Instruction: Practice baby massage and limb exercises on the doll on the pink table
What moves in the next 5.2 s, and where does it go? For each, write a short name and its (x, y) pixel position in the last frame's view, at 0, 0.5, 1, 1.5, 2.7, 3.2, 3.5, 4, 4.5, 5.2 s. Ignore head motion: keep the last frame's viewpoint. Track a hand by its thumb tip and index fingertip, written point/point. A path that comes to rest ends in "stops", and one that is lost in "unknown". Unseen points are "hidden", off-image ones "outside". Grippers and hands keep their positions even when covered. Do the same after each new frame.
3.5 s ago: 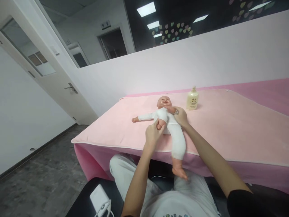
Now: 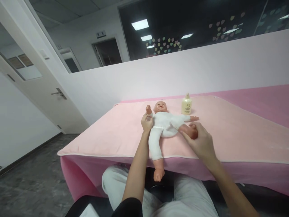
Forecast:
left hand: (150, 118)/(152, 118) (150, 118)/(147, 110) (146, 117)/(139, 111) (153, 121)/(156, 114) (151, 120)/(150, 113) (143, 117)/(138, 116) (153, 121)/(155, 114) (147, 118)/(143, 114) (154, 119)/(152, 113) (152, 120)/(149, 118)
right hand: (182, 133)/(187, 131) (176, 126)/(179, 120) (181, 146)/(184, 141) (171, 123)/(172, 117) (179, 133)/(180, 126) (186, 158)/(187, 154) (169, 126)/(170, 123) (182, 159)/(184, 154) (169, 128)/(169, 125) (197, 142)/(196, 143)

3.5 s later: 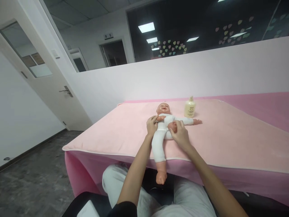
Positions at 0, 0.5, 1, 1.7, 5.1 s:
left hand: (156, 123)/(158, 116) (150, 119)/(146, 115) (156, 121)/(155, 114) (154, 121)/(152, 119) (135, 117)/(138, 121)
right hand: (172, 128)/(173, 125) (184, 162)/(186, 157) (172, 130)/(171, 127) (200, 145)/(198, 146) unknown

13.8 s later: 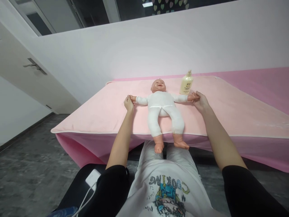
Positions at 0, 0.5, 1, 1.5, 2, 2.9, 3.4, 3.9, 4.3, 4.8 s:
right hand: (196, 90)/(196, 93) (199, 92)/(198, 94) (198, 93)/(197, 93) (197, 92)/(195, 94) (195, 95)/(196, 95) (196, 94)/(197, 93) (195, 94)/(197, 94) (191, 95)/(194, 94) stops

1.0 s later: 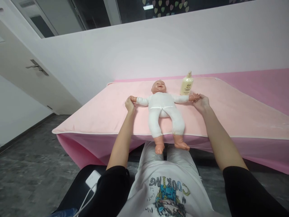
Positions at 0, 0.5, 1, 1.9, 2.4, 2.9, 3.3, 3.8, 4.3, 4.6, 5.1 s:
right hand: (198, 94)/(197, 94) (197, 93)/(195, 95) (196, 96)/(196, 96) (197, 95)/(198, 94) (195, 95)/(197, 94) (191, 96)/(195, 95) (193, 97)/(194, 95) stops

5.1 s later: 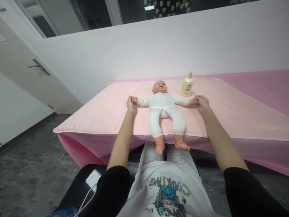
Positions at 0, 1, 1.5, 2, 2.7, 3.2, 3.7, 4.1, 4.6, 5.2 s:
left hand: (129, 95)/(133, 97) (137, 97)/(134, 97) (135, 97)/(134, 98) (135, 98)/(133, 97) (135, 96)/(134, 98) (136, 99)/(134, 97) (135, 99)/(134, 98) (135, 100)/(134, 98) (135, 100)/(133, 98) (132, 99)/(130, 98)

